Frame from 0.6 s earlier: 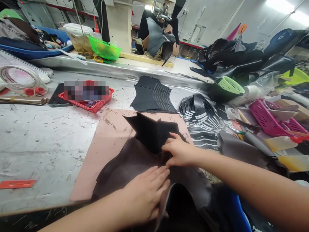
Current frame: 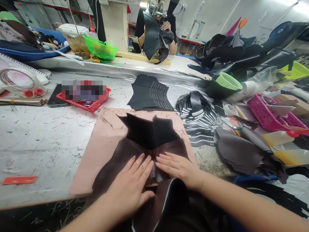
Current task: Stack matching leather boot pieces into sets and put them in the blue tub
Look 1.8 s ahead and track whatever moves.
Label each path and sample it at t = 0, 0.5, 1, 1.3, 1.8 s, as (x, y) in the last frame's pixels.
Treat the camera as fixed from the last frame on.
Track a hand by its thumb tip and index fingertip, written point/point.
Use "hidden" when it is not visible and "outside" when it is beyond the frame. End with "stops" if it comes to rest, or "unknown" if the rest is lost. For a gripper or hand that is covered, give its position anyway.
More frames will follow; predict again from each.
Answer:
brown leather boot upper with black panel: (152, 164) (152, 168) (151, 173) (152, 172) (153, 170)
left hand: (153, 192)/(154, 165) (149, 209)/(152, 165) (154, 203)/(149, 161) (159, 194)/(148, 159) (151, 181)/(148, 162)
right hand: (167, 174)/(156, 167) (162, 175)/(151, 165) (157, 166)/(148, 160) (158, 168)/(148, 156) (166, 170)/(158, 158)

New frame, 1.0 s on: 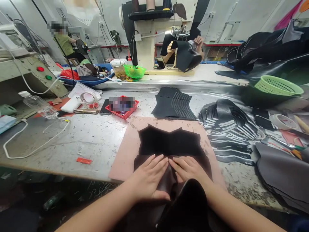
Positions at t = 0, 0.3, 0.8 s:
left hand: (170, 198)/(168, 163) (175, 194)/(167, 161) (169, 180)/(167, 163)
right hand: (175, 168)/(167, 161) (176, 171)/(167, 158) (184, 174)/(176, 162)

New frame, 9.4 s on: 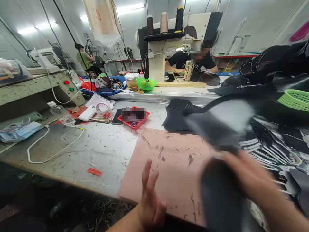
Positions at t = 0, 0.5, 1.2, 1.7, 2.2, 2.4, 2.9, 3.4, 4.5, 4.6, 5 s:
black leather boot upper with white patches: hidden (181, 165) (176, 158) (181, 162) stops
narrow black adhesive strip: hidden hidden (244, 161) (239, 181) (200, 210) (200, 209) (213, 220) (221, 212) (182, 198) (181, 197) (188, 198)
left hand: (166, 201)/(160, 171) (193, 214)/(186, 179) (176, 202)/(181, 196) (188, 203)/(190, 198) (197, 209)/(197, 215) (195, 217)/(202, 220) (208, 223)/(200, 220) outside (170, 214)/(175, 213) (170, 214)/(175, 214) (174, 217)/(178, 213)

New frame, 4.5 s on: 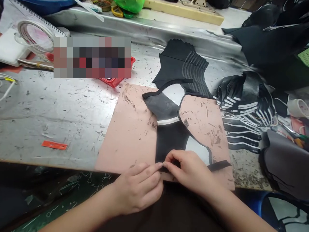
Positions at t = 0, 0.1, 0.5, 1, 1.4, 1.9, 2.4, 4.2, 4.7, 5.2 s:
black leather boot upper with white patches: (172, 129) (172, 129) (172, 129) (172, 129) (172, 129) (172, 129) (172, 127) hidden hidden (184, 180)
narrow black adhesive strip: (170, 168) (169, 167) (176, 166) (179, 165) (190, 167) (194, 169) (198, 166) hidden hidden hidden
black fabric boot panel: (178, 68) (178, 68) (178, 68) (178, 68) (178, 68) (178, 68) (178, 68) (176, 73) (193, 110) (169, 132)
left hand: (156, 187)/(162, 183) (157, 186)/(161, 182) (160, 187)/(163, 180) (165, 179)/(172, 174) (172, 180)/(180, 175) (173, 185)/(187, 178) (189, 186)/(194, 178) (182, 91)/(180, 88) (170, 120)/(177, 124) (159, 162)/(163, 127)
right hand: (165, 162)/(167, 168) (167, 163)/(166, 167) (184, 162)/(188, 170) (184, 161)/(186, 168) (202, 167)/(206, 175) (205, 168)/(209, 174) (216, 173)/(208, 165) unknown

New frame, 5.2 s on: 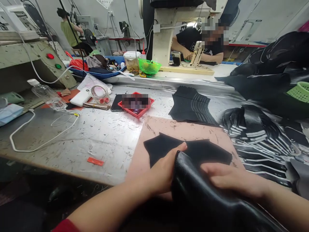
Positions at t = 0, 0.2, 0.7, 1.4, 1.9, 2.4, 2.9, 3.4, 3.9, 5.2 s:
black leather boot upper with white patches: (208, 197) (193, 216) (182, 218) (181, 198) (180, 194) (180, 194) (180, 194) (188, 202) (188, 201) (190, 201)
left hand: (183, 176)/(184, 145) (172, 189)/(183, 182) (161, 201)/(166, 196) (162, 198)/(167, 194) (156, 192)/(162, 190) (155, 196)/(161, 193) (155, 196)/(161, 194) (158, 196)/(162, 194) (156, 194)/(161, 192) (154, 199)/(164, 189)
right hand: (215, 180)/(205, 182) (199, 208)/(204, 207) (187, 200)/(190, 207) (184, 189)/(192, 190) (180, 175)/(184, 179) (177, 174)/(183, 178) (178, 174)/(183, 178) (181, 176)/(186, 181) (179, 175)/(185, 178) (179, 172)/(184, 174)

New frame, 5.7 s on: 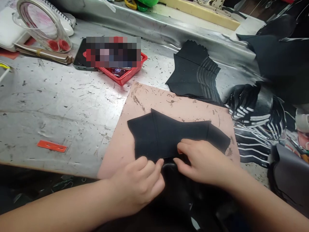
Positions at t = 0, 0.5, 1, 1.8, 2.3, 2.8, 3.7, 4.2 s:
black leather boot upper with white patches: (179, 197) (182, 192) (184, 185) (192, 180) (190, 180) (198, 182) (205, 187) (206, 185)
black fabric boot panel: (175, 137) (175, 137) (175, 137) (175, 137) (175, 137) (175, 137) (172, 132) (174, 128)
left hand: (152, 183)/(159, 175) (151, 177)/(164, 169) (159, 172)/(169, 167) (177, 155)/(187, 154) (181, 156)/(185, 155) (175, 166)/(184, 160) (183, 162)/(196, 158) (195, 156)/(207, 159)
right hand: (177, 159)/(184, 163) (185, 158)/(188, 165) (197, 157)/(201, 168) (212, 159)/(219, 172) (218, 168)/(222, 183) unknown

